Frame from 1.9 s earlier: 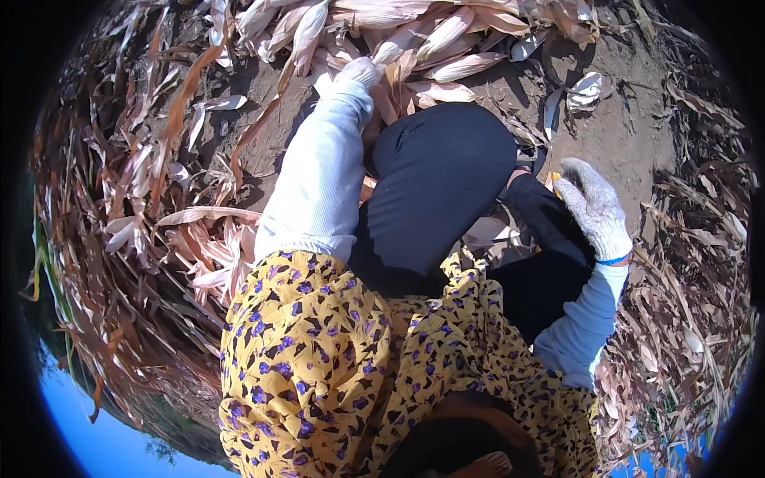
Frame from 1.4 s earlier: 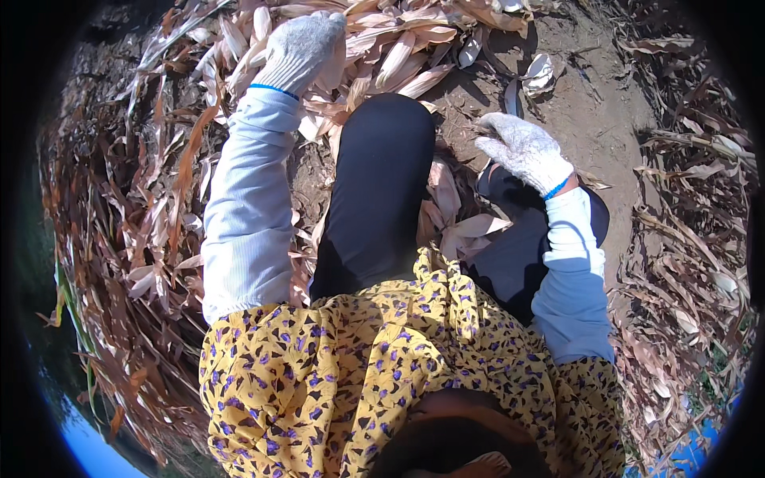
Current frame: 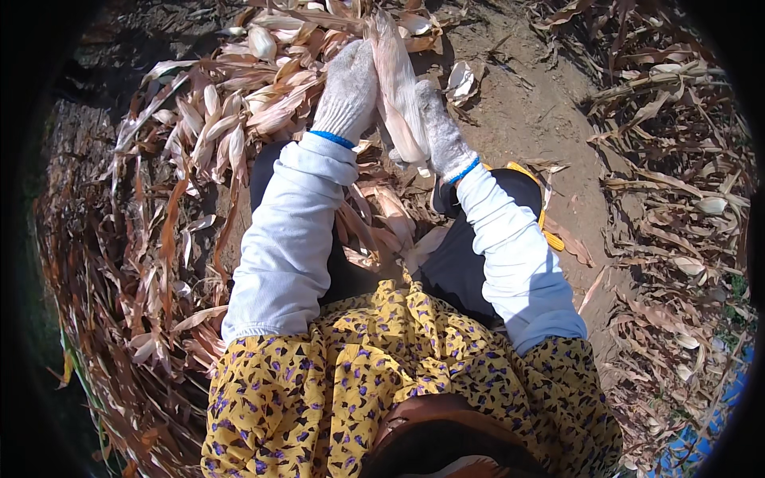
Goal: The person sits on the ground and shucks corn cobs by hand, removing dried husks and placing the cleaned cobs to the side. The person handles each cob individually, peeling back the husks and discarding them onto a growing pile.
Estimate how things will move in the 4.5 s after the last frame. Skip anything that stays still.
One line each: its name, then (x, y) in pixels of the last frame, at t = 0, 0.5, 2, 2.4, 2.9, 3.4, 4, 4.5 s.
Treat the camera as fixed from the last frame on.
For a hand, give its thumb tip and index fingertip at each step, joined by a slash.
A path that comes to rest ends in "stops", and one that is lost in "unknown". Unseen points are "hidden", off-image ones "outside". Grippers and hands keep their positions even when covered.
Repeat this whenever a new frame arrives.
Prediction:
short corn cob: (396, 88) (400, 80) (405, 90) (402, 95) (400, 92) (405, 92) (432, 98) (399, 118)
left hand: (369, 45)/(384, 47) (371, 52)/(377, 57) (383, 76)/(377, 74) (374, 70)/(378, 76) (380, 71)/(381, 75) (371, 66)/(375, 75) (410, 199)/(410, 194) (388, 75)/(374, 73)
right hand: (412, 91)/(395, 91) (403, 90)/(399, 86) (395, 93)/(420, 81) (404, 92)/(404, 83) (379, 109)/(387, 105) (396, 97)/(397, 87) (465, 70)/(429, 74) (384, 106)/(383, 97)

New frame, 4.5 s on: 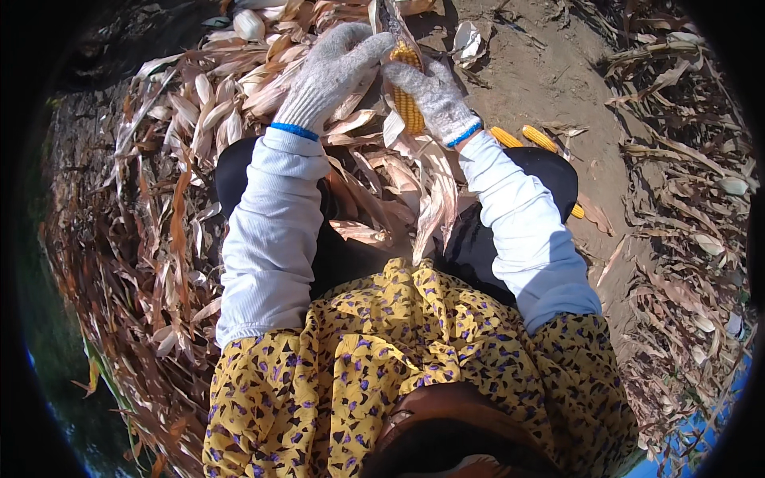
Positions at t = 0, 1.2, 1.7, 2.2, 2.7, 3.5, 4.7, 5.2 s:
short corn cob: (406, 86) (406, 68) (442, 53) (426, 54) (438, 58) hidden hidden hidden
left hand: (389, 40)/(373, 40) (343, 24)/(346, 33) (297, 15)/(256, 5) (394, 79)/(384, 48) (409, 91)/(392, 75) (200, 227)/(187, 226) (286, 106)/(285, 97) (289, 110)/(286, 106)
right hand: (388, 75)/(386, 65) (400, 61)/(404, 51) (439, 36)/(450, 37) (428, 40)/(436, 36) (477, 30)/(453, 31) (587, 82)/(559, 61) (556, 41)/(512, 26) (563, 47)/(514, 29)

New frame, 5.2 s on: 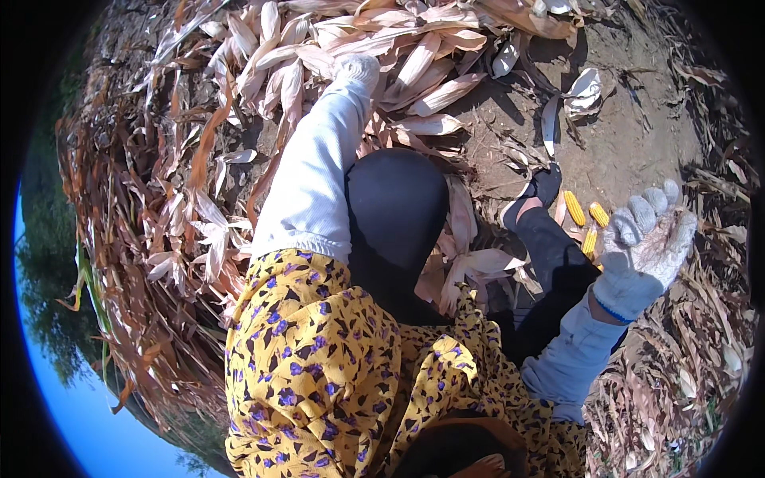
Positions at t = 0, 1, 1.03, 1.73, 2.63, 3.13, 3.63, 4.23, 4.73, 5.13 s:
corn cob with reddish tip: (325, 62) (385, 7) (391, 1) (564, 90) (567, 133) (539, 126) (516, 137) (541, 116) (546, 129) (518, 136)
left hand: (380, 68)/(376, 62) (311, 22)/(317, 13) (316, 23)/(322, 12) (556, 89)/(546, 62) (562, 119)/(559, 112) (529, 85)/(527, 82) (511, 66)/(509, 78) (511, 81)/(519, 89) (543, 126)/(535, 129) (527, 82)/(517, 88)
right hand: (689, 221)/(670, 182) (617, 167)/(580, 145) (597, 156)/(559, 135) (518, 124)/(554, 92) (554, 106)/(537, 87) (561, 124)/(526, 106) (518, 134)/(513, 103) (537, 122)/(528, 98) (550, 109)/(540, 104) (496, 124)/(500, 108)

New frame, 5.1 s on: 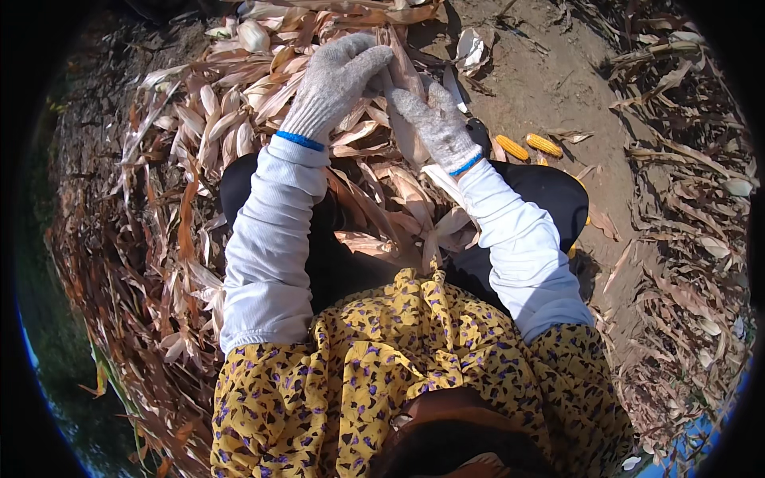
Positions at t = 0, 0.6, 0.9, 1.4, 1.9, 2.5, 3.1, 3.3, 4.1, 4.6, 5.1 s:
corn cob with reddish tip: (406, 96) (431, 71) (440, 94) (406, 96) (403, 97) (408, 89) (443, 82) (438, 85) (424, 106) (405, 120) (407, 126)
left hand: (387, 51)/(389, 61) (397, 54)/(407, 65) (452, 236)/(456, 230) (394, 62)/(389, 53) (387, 60)/(377, 59) (373, 51)/(390, 52) (398, 74)/(414, 77) (383, 72)/(401, 68) (401, 102)/(400, 109) (396, 76)/(390, 75) (396, 76)/(396, 75)
right hand: (389, 98)/(395, 89) (417, 82)/(415, 67) (469, 59)/(437, 67) (386, 95)/(392, 85) (380, 103)/(391, 88) (419, 79)/(412, 73) (478, 59)/(452, 58) (484, 65)/(452, 62) (448, 70)/(431, 64) (422, 79)/(412, 57) (399, 84)/(405, 52)

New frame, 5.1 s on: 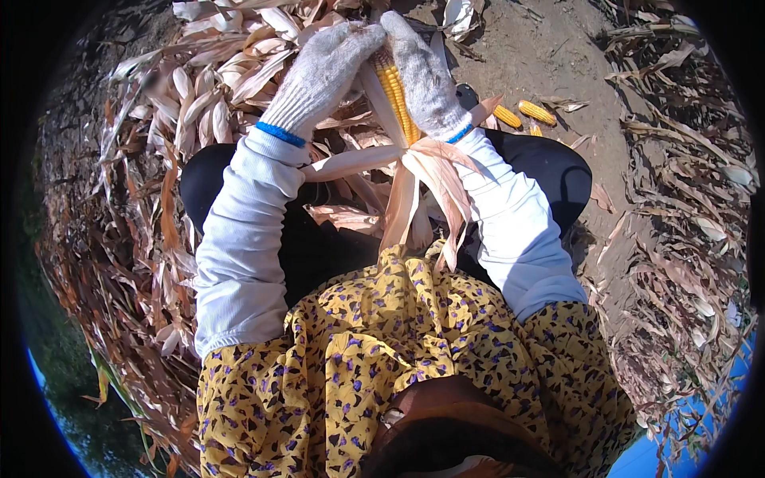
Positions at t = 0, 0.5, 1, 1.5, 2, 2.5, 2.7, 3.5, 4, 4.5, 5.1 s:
corn cob with reddish tip: (392, 96) (388, 89) (406, 53) (437, 27) (431, 31) (416, 21) (417, 35) (424, 61) outside (583, 157) (583, 157)
bunch of dried corn husks: hidden hidden hidden hidden hidden (322, 54) (345, 54) (392, 137) (407, 159) (384, 114) (384, 114)
left hand: (377, 43)/(378, 42) (359, 51)/(360, 41) (357, 27)/(370, 34) (263, 10)/(269, 17) (394, 50)/(380, 12) (273, 12)/(271, 7) (302, 5)/outside (425, 117)/(410, 98) (420, 148)/(433, 118) (419, 145)/(422, 126) (329, 96)/(321, 97)
right hand: (381, 51)/(388, 19) (389, 50)/(408, 15) (377, 57)/(389, 29) (474, 25)/(458, 23) (413, 36)/(434, 23) (452, 13)/(446, 9) (441, 22)/(446, 18) (438, 21)/(424, 27) (471, 34)/outside (599, 120)/(614, 100) (449, 129)/(447, 95)

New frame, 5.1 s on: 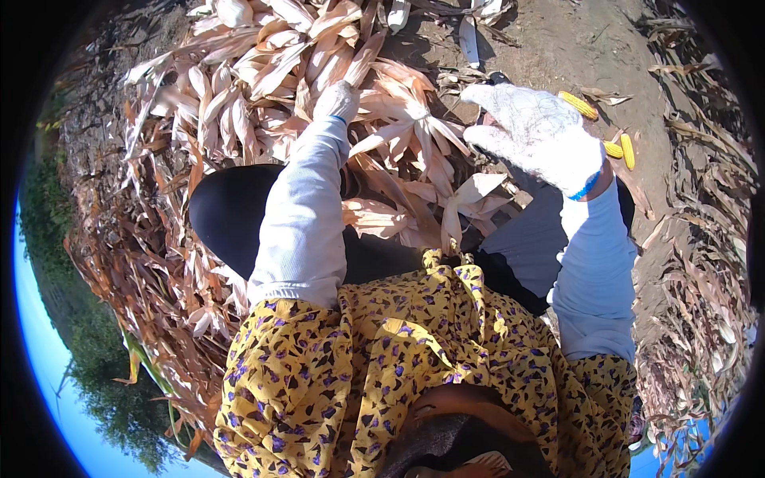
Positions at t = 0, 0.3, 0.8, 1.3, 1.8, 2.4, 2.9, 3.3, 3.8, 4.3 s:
slim corn ear in pinkish husk: (363, 62) (367, 61) (378, 70) (378, 70) (378, 70) (378, 70) (378, 70) (378, 70) (378, 70) hidden
large corn ear in white husk: (290, 14) (290, 14) (290, 14) (290, 14) (320, 22) (548, 162) (548, 157) (546, 155) (538, 149) (514, 182)
left hand: (356, 91)/(349, 91) (357, 89)/(350, 81) (301, 46)/(299, 46) (312, 18)/(303, 18) (318, 20)/(326, 22) (517, 194)/(529, 157) (513, 198)/(527, 155) (509, 194)/(525, 153) (506, 193)/(521, 156) (490, 210)/(510, 200)
right hand: (478, 138)/(476, 97) (468, 182)/(459, 135) (464, 197)/(459, 147) (455, 197)/(458, 153) (470, 155)/(482, 125) (555, 158)/(528, 126) (549, 147)/(518, 118) (554, 148)/(523, 117) (545, 138)/(516, 115) (528, 157)/(511, 136)

